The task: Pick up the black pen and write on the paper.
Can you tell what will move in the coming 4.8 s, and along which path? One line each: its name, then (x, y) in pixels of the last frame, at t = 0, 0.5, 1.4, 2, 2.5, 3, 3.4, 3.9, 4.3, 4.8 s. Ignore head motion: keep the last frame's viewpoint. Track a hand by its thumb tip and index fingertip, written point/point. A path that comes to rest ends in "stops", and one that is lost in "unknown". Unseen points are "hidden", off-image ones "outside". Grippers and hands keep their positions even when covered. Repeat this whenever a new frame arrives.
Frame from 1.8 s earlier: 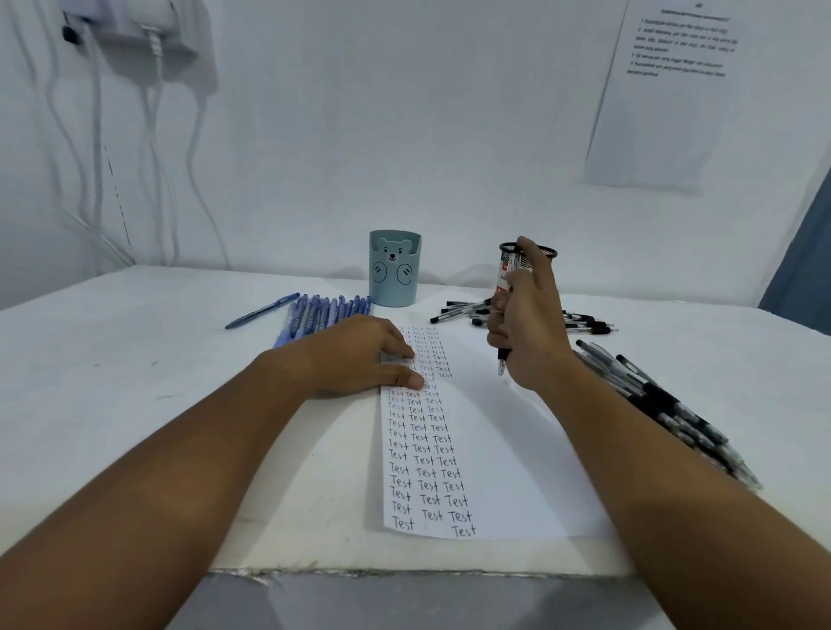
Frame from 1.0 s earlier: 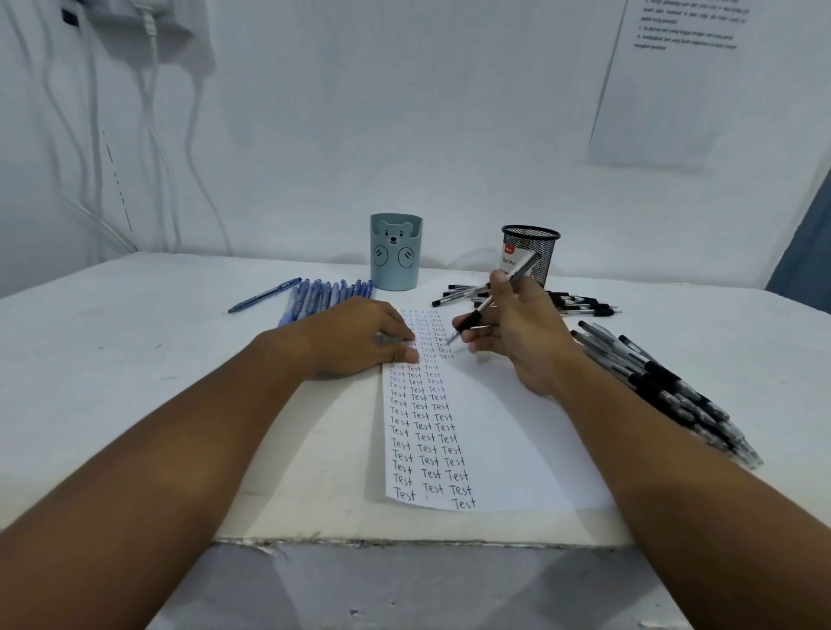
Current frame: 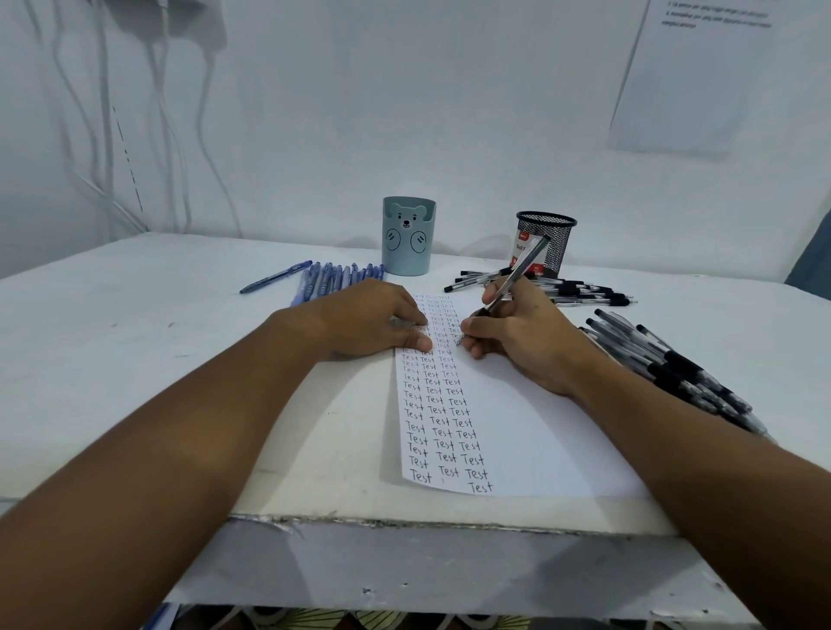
black click pen with clear barrel: (504, 288) (507, 289) (507, 287) (513, 287) (513, 289) (537, 279) (542, 299) (545, 292) (550, 294) (653, 314)
right hand: (467, 326)/(485, 300) (466, 326)/(487, 300) (471, 327)/(487, 301) (474, 325)/(493, 299) (474, 328)/(491, 301) (532, 252)/(518, 286) (546, 249)/(522, 275) (551, 246)/(540, 268) (557, 243)/(552, 266) (615, 302)/(611, 266)

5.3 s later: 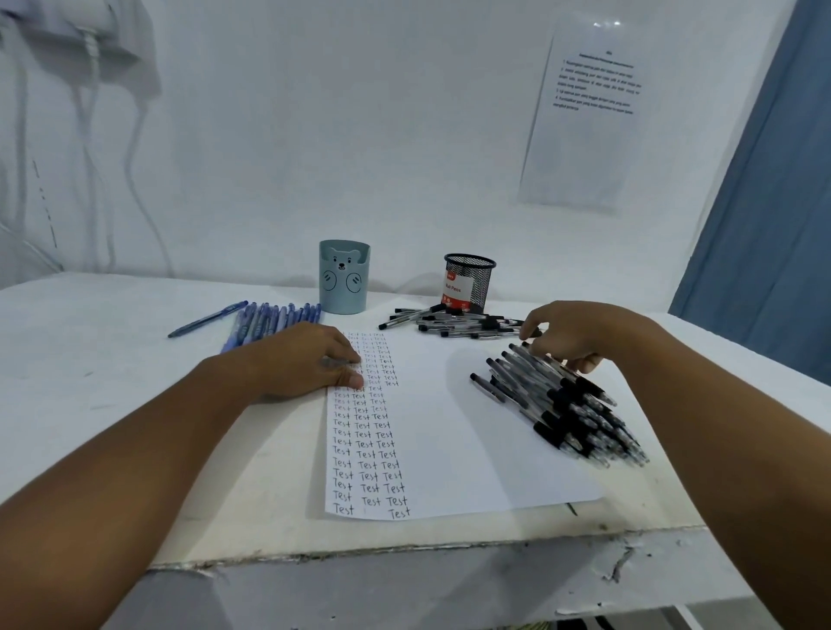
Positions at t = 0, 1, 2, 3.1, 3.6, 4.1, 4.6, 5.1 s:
black click pen with clear barrel: (569, 373) hidden hidden (587, 385) stops
black click pen with clear barrel: hidden hidden (480, 314) (460, 340) (453, 347) (436, 334) stops
right hand: (537, 347)/(522, 340) (508, 326)/(500, 328) (488, 318)/(481, 316) (455, 303)/(456, 279) (442, 326)/(449, 302) (403, 350)/(428, 324) (397, 367)/(417, 340) (398, 369)/(414, 343)

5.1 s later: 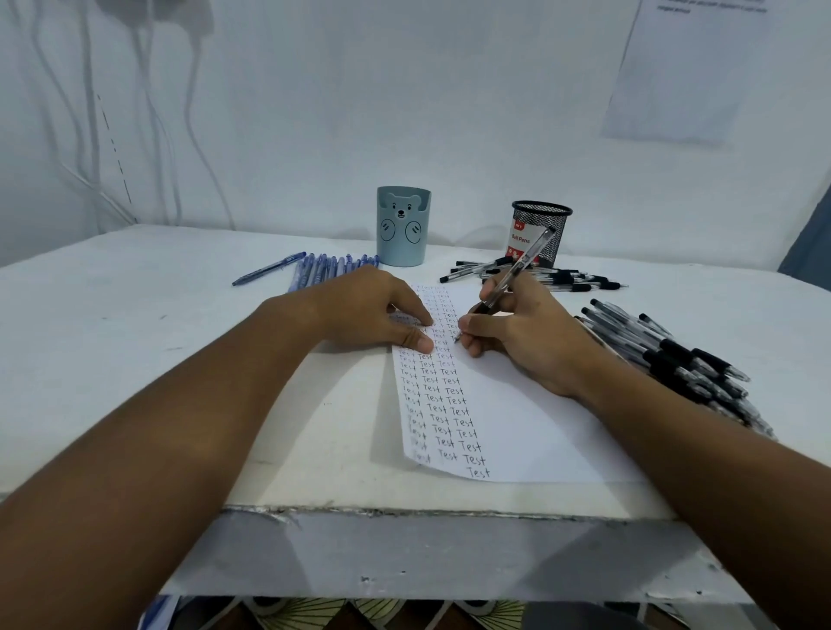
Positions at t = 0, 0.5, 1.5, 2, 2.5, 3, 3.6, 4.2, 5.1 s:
black click pen with clear barrel: (506, 282) (508, 285) (511, 282) (515, 282) (514, 284) (543, 278) (547, 291) (607, 304) hidden
right hand: (465, 323)/(484, 295) (465, 325)/(487, 295) (469, 324)/(490, 296) (473, 323)/(495, 293) (472, 324)/(493, 295) (557, 234)/(528, 285) (550, 247)/(535, 253) (574, 281)/(546, 243) (553, 309)/(546, 296)

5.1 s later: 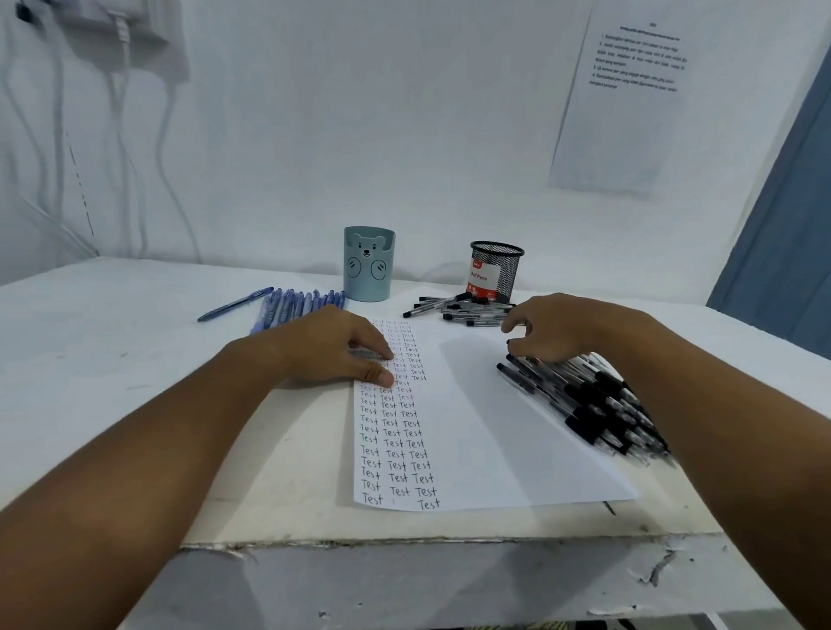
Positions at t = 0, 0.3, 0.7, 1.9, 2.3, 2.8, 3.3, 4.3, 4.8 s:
black click pen with clear barrel: hidden (507, 321) (501, 322) (482, 286) (503, 317) (500, 314) (467, 327) stops
left hand: (396, 379)/(397, 355) (389, 371)/(395, 353) (379, 358)/(393, 351) (380, 362)/(394, 354) (381, 361)/(394, 352) (387, 367)/(393, 353) (390, 375)/(393, 354) stops
right hand: (506, 343)/(500, 330) (516, 309)/(510, 306) (499, 321)/(491, 310) (488, 249)/(482, 231) (497, 281)/(504, 241) (493, 293)/(500, 265) (435, 344)/(449, 323) (427, 364)/(443, 337) (425, 365)/(444, 338)

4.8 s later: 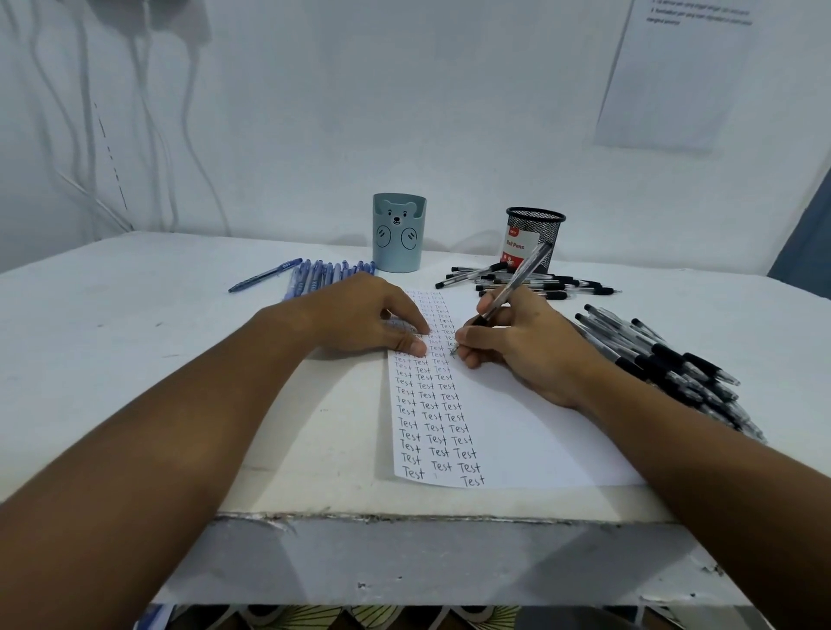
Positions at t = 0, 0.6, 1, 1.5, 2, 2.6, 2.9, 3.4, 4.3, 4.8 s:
black click pen with clear barrel: (503, 297) (506, 292) (509, 294) (512, 290) (533, 288) (533, 300) (536, 299) (613, 290) (619, 335) hidden
left hand: (430, 348)/(433, 329) (430, 348)/(434, 329) (432, 348)/(435, 330) (432, 348)/(434, 330) (430, 349)/(434, 330) (431, 349)/(435, 331) (430, 348)/(433, 329) (428, 349)/(434, 328) (431, 349)/(435, 330) (408, 333)/(426, 326)
right hand: (461, 336)/(481, 308) (467, 338)/(485, 309) (471, 339)/(489, 306) (473, 336)/(489, 310) (489, 297)/(505, 292) (528, 255)/(509, 274) (545, 245)/(527, 271) (580, 279)/(574, 237) (578, 324)/(577, 310) (555, 287)/(547, 288)

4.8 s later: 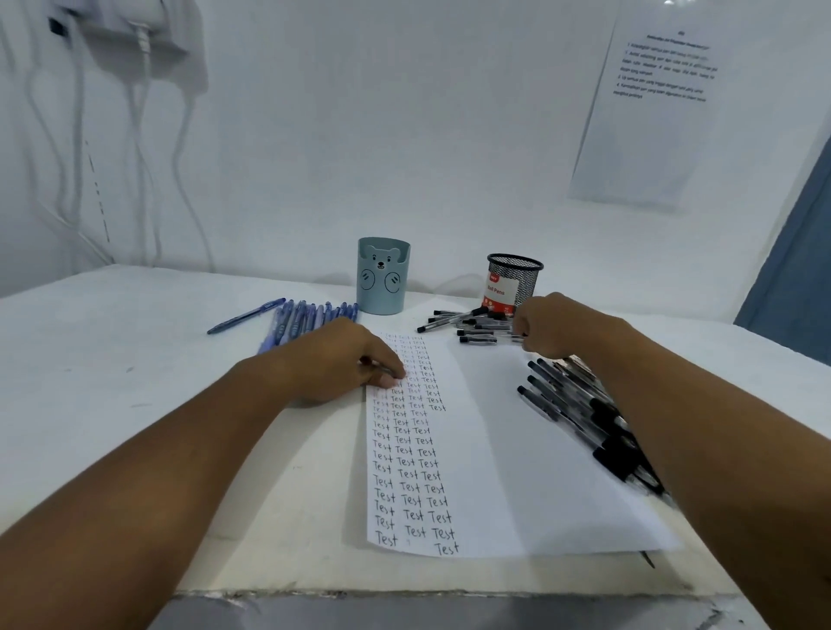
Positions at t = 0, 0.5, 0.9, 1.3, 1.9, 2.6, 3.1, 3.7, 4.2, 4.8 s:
black click pen with clear barrel: (500, 339) (505, 345) (487, 294) (476, 335) (490, 338) (493, 352) stops
left hand: (388, 380)/(407, 374) (393, 382)/(410, 374) (398, 384)/(412, 375) (403, 388)/(411, 375) (404, 390)/(410, 374) (410, 400)/(417, 380) stops
right hand: (534, 335)/(526, 335) (514, 342)/(505, 336) (496, 299)/(495, 285) (468, 323)/(495, 267) (489, 325)/(502, 286) (455, 368)/(476, 352) (447, 394)/(470, 362) stops

